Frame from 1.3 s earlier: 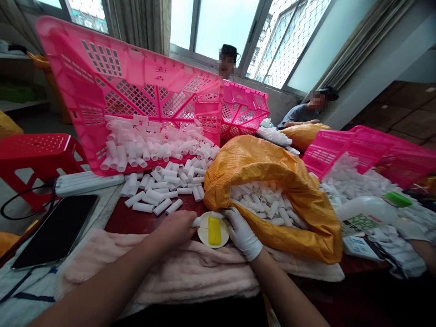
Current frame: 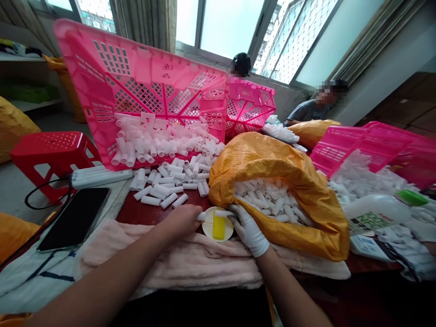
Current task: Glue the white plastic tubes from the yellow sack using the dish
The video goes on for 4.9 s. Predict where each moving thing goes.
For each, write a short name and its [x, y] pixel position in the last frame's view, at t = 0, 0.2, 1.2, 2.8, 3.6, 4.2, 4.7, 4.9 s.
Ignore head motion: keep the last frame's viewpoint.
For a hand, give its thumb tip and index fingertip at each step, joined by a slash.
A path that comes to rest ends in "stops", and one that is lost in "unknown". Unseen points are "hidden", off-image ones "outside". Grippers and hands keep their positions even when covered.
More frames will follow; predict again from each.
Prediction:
white plastic tube: [200, 217] [201, 217] [215, 241] hidden hidden hidden hidden hidden
narrow white plastic tube: [223, 213] [222, 212] [223, 239] hidden hidden hidden hidden hidden
white plastic tube: hidden hidden hidden [197, 208] [202, 212] stops
left hand: [202, 219]/[199, 219] [203, 221]/[199, 220] [219, 252]/[212, 251] [199, 212]/[198, 213] [203, 217]/[201, 216] stops
right hand: [230, 216]/[227, 207] [231, 215]/[227, 212] [226, 228]/[222, 238] [261, 193]/[261, 189] [231, 212]/[225, 205] [232, 215]/[226, 207] [234, 215]/[229, 212] [234, 216]/[228, 208]

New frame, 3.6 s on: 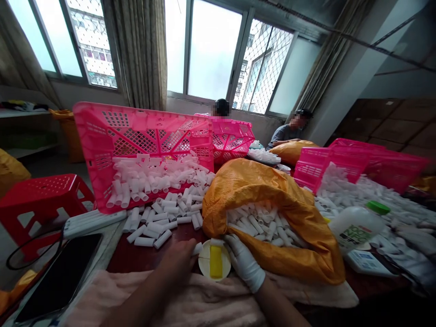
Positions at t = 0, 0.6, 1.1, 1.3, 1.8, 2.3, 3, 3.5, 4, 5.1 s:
white plastic tube: [197, 249] [197, 251] [198, 250] [198, 252] [198, 253] [201, 250] [217, 298] hidden hidden hidden
narrow white plastic tube: [217, 243] [218, 246] [218, 246] [219, 247] [218, 247] [215, 247] [227, 295] hidden hidden hidden
white plastic tube: [163, 239] [163, 239] [163, 239] [163, 239] [163, 239] [163, 239] [163, 239] [171, 240] [192, 248] [192, 252]
left hand: [198, 255]/[196, 253] [197, 256]/[196, 254] [197, 258]/[196, 257] [197, 257]/[197, 256] [197, 259]/[196, 256] [202, 255]/[203, 250] [225, 314]/[221, 311] [164, 240]/[164, 243] [190, 251]/[189, 249] [198, 256]/[192, 257]
right hand: [225, 245]/[218, 237] [227, 247]/[220, 240] [228, 248]/[223, 245] [228, 249]/[222, 240] [227, 248]/[223, 245] [227, 242]/[226, 239] [228, 277]/[227, 290] unknown

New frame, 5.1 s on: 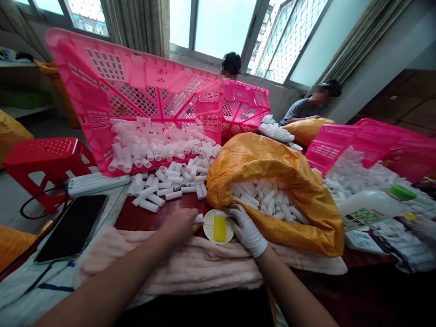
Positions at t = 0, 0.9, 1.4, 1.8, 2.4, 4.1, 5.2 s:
white plastic tube: [198, 219] [198, 219] [197, 219] [199, 217] [202, 232] hidden hidden
narrow white plastic tube: [221, 213] [223, 215] [220, 214] [215, 217] [208, 231] hidden hidden
narrow white plastic tube: hidden hidden hidden hidden hidden [271, 183] [221, 213]
left hand: [201, 223]/[195, 223] [201, 223]/[194, 222] [202, 224]/[194, 224] [204, 221]/[199, 220] [206, 243]/[204, 238] [198, 224]/[196, 223] [199, 223]/[194, 224]
right hand: [228, 217]/[222, 213] [230, 217]/[225, 213] [232, 220]/[226, 217] [229, 212]/[227, 208] [206, 220]/[205, 230] [266, 188]/[265, 181] [228, 216]/[222, 212]

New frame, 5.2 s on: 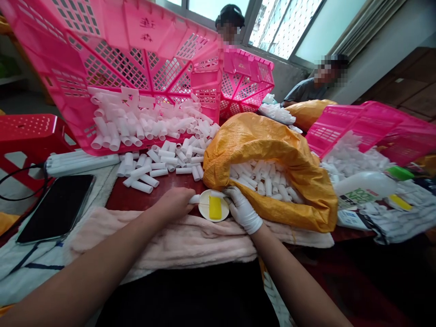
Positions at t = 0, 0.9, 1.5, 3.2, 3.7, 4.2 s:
white plastic tube: [194, 199] [193, 203] [194, 202] [286, 261] hidden hidden
narrow white plastic tube: [218, 194] [217, 197] [216, 197] [303, 269] hidden hidden
white plastic tube: hidden hidden hidden hidden [193, 182] [193, 199]
left hand: [195, 204]/[190, 205] [193, 206]/[192, 208] [195, 206]/[190, 208] [196, 180]/[193, 178] [190, 189]/[195, 177] [190, 204]/[190, 203]
right hand: [225, 197]/[219, 193] [226, 199]/[221, 194] [225, 201]/[223, 200] [305, 259]/[304, 260] [278, 213]/[272, 208] unknown

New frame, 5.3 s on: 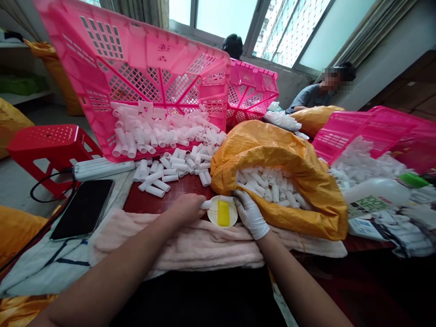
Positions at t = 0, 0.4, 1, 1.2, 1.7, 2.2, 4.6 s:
left hand: [207, 208]/[203, 208] [206, 208]/[202, 209] [206, 208]/[202, 209] [206, 208]/[202, 209] [205, 208]/[201, 207] [210, 208]/[208, 204] [197, 202]/[198, 204]
right hand: [234, 199]/[229, 195] [234, 201]/[229, 196] [234, 204]/[230, 197] [235, 205]/[231, 200] [239, 200]/[237, 196] [231, 201]/[226, 195] [264, 165]/[268, 169]

